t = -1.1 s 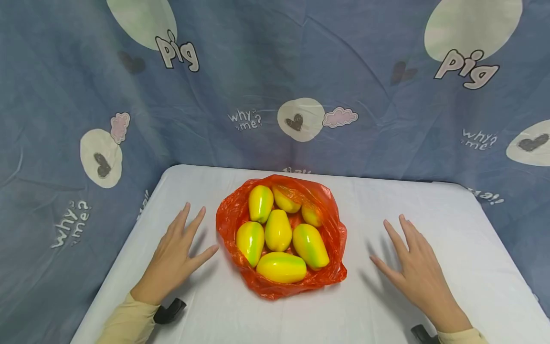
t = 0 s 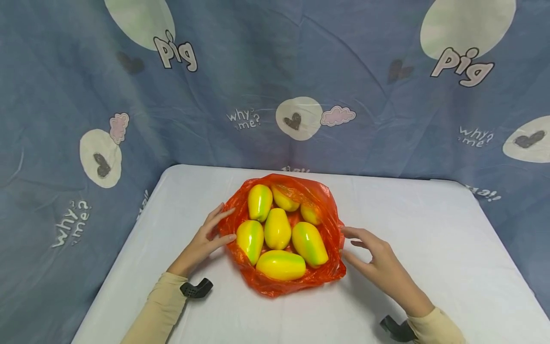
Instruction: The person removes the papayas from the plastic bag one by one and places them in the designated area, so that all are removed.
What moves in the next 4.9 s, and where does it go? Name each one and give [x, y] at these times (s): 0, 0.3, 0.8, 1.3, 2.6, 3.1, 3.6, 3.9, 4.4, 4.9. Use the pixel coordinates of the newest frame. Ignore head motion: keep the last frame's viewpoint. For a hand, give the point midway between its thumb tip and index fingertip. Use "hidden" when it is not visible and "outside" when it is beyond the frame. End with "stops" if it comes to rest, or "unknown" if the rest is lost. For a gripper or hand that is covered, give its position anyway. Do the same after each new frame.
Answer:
yellow-green papaya: [309, 244] [309, 244] [309, 244] [308, 244] [314, 234] [333, 227] [353, 222] [362, 223] [369, 223] [373, 225]
right hand: [331, 241] [315, 240] [301, 236] [294, 240] [306, 232] [326, 224] [346, 220] [354, 220] [362, 220] [366, 220]

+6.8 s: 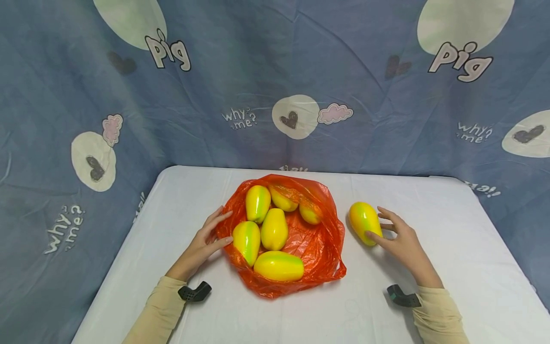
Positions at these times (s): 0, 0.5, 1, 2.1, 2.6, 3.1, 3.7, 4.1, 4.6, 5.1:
right hand: [363, 219] [358, 220] [359, 220] [358, 221] [357, 221] [357, 221] [362, 214] [353, 209] [329, 209] [307, 211]

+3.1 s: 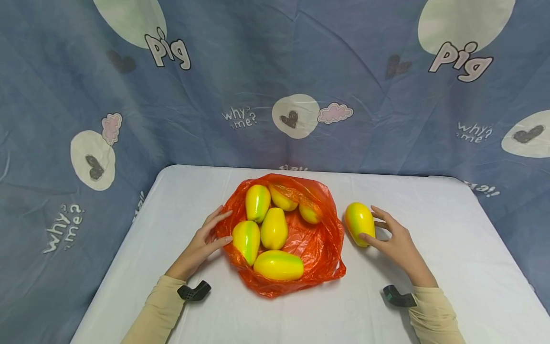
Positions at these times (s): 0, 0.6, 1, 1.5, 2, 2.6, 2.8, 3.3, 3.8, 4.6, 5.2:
right hand: [357, 220] [362, 214] [353, 209] [329, 209] [307, 210] [291, 211] [285, 213] [272, 216] [266, 222] [260, 223] [257, 226]

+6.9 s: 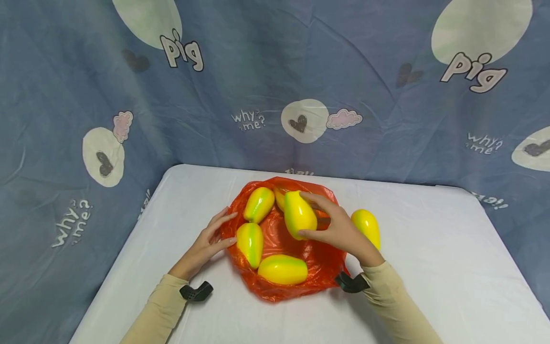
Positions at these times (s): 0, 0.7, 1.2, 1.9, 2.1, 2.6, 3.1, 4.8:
yellow-green papaya: [300, 215] [326, 214] [348, 213] [372, 214] [378, 215] [395, 219] [399, 225] [391, 230]
right hand: [289, 213] [318, 212] [341, 210] [366, 213] [371, 215] [388, 219] [392, 222] [384, 227]

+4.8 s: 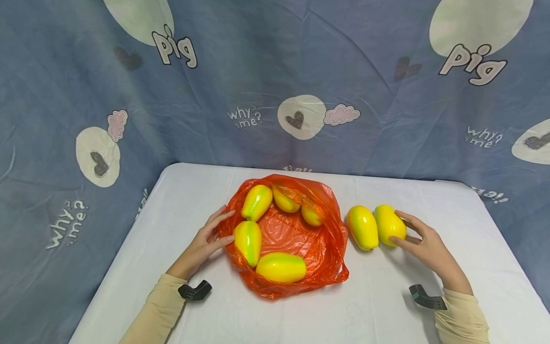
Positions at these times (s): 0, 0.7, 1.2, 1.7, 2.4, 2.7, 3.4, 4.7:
right hand: [383, 223] [383, 224] [384, 225] [386, 224] [387, 219] [369, 221] [317, 233] [267, 249]

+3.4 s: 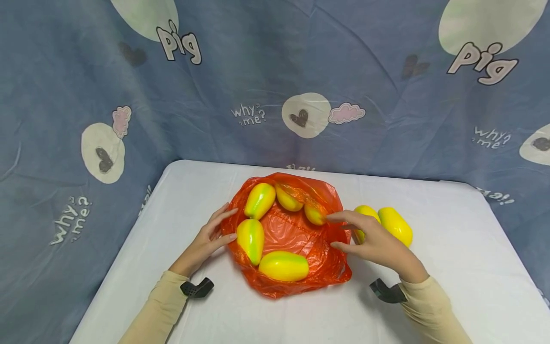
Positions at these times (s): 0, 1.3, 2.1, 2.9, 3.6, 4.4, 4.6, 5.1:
yellow-green papaya: [284, 266] [284, 266] [282, 267] [282, 265] [286, 254] [319, 224] [331, 219] [365, 209]
right hand: [320, 232] [270, 248] [267, 267] [268, 267] [273, 251] [311, 220] [325, 215] [360, 205]

